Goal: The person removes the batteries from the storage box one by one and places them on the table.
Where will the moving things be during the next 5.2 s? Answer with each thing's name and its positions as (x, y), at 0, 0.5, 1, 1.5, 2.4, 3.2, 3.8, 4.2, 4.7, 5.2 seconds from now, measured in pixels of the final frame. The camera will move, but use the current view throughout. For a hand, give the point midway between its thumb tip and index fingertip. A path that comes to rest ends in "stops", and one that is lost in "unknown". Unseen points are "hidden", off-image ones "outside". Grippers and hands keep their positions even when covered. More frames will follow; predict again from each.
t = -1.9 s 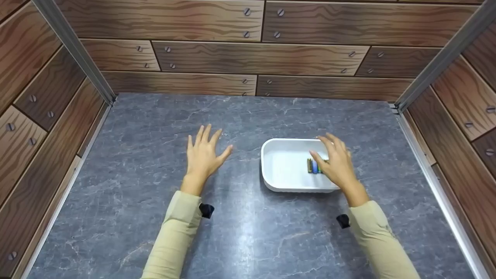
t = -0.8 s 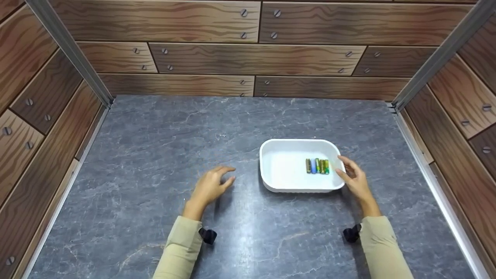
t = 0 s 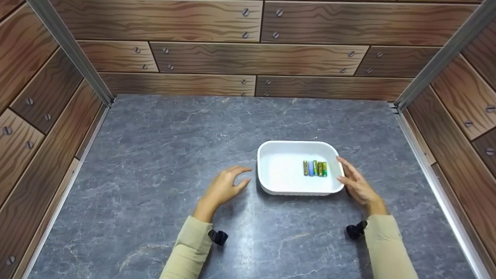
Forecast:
white plastic storage box: (300, 167) (295, 169) (289, 170) stops
black and gold battery: (305, 168) (305, 168) (305, 168) (305, 168) (296, 170) (295, 170) (297, 168) (293, 167) (286, 166) (278, 164)
left hand: (259, 177) (277, 175) (287, 179) (294, 176) (301, 173) (300, 176) (303, 174) (300, 171) (292, 169) (285, 168)
right hand: (341, 170) (336, 172) (330, 173) stops

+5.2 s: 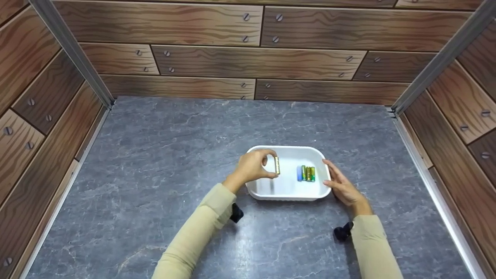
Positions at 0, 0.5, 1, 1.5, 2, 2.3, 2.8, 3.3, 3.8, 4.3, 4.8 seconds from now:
black and gold battery: (277, 165) (261, 164) (248, 165) (239, 170) (234, 173) (230, 173) stops
left hand: (284, 170) (269, 169) (256, 170) (248, 174) (243, 178) (239, 178) (237, 177) (238, 175) (242, 167) (259, 164) (275, 168)

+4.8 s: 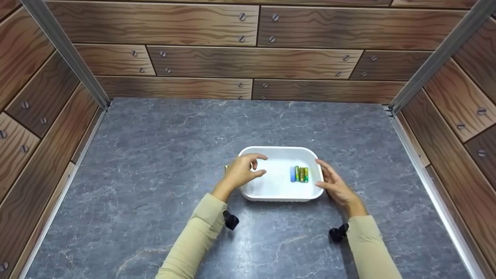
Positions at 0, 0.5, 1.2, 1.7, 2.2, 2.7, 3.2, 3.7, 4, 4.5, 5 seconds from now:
blue battery: (292, 174) (292, 174) (292, 174) (292, 173) (291, 174) (288, 174) (282, 170) (277, 168) (271, 168) (260, 168) (249, 169)
left hand: (273, 168) (282, 174) (295, 176) (298, 176) (297, 178) (294, 178) (288, 174) (283, 172) (278, 172) (267, 172) (256, 172)

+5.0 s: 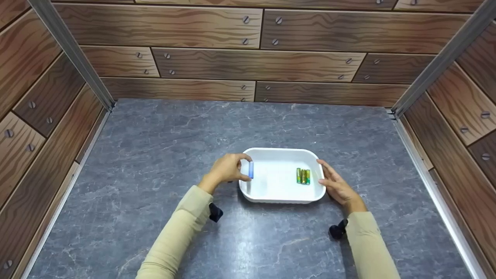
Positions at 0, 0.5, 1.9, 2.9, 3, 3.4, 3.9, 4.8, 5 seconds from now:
blue battery: (251, 170) (239, 170) (223, 175) stops
left hand: (259, 174) (248, 174) (231, 179) (232, 175) (233, 173) (242, 170) (255, 171) (278, 178) (282, 179)

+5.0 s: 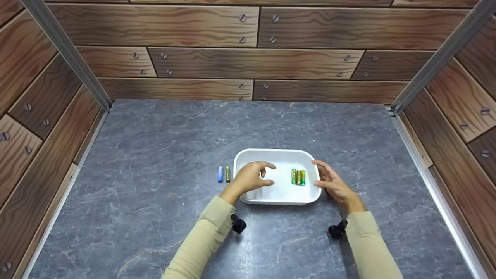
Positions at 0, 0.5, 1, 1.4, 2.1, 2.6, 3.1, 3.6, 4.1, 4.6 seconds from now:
green and gold battery: (294, 177) (294, 177) (294, 177) (288, 175) (287, 176) (286, 175) (285, 173) (278, 172) (273, 170) (265, 169)
left hand: (281, 178) (292, 182) (295, 178) (295, 178) (294, 179) (293, 179) (292, 176) (287, 176) (281, 174) (273, 172)

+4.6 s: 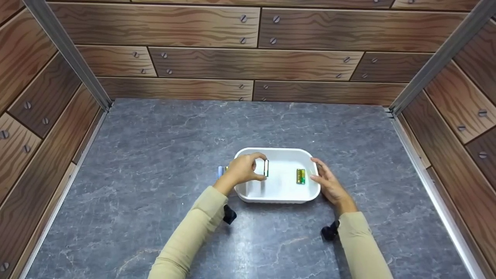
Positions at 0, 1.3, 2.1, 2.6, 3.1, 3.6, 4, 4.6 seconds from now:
green and gold battery: (266, 168) (236, 167) (222, 173) (215, 173) stops
left hand: (273, 172) (245, 172) (231, 177) (224, 178) (221, 177) (221, 176) (223, 174) (233, 169)

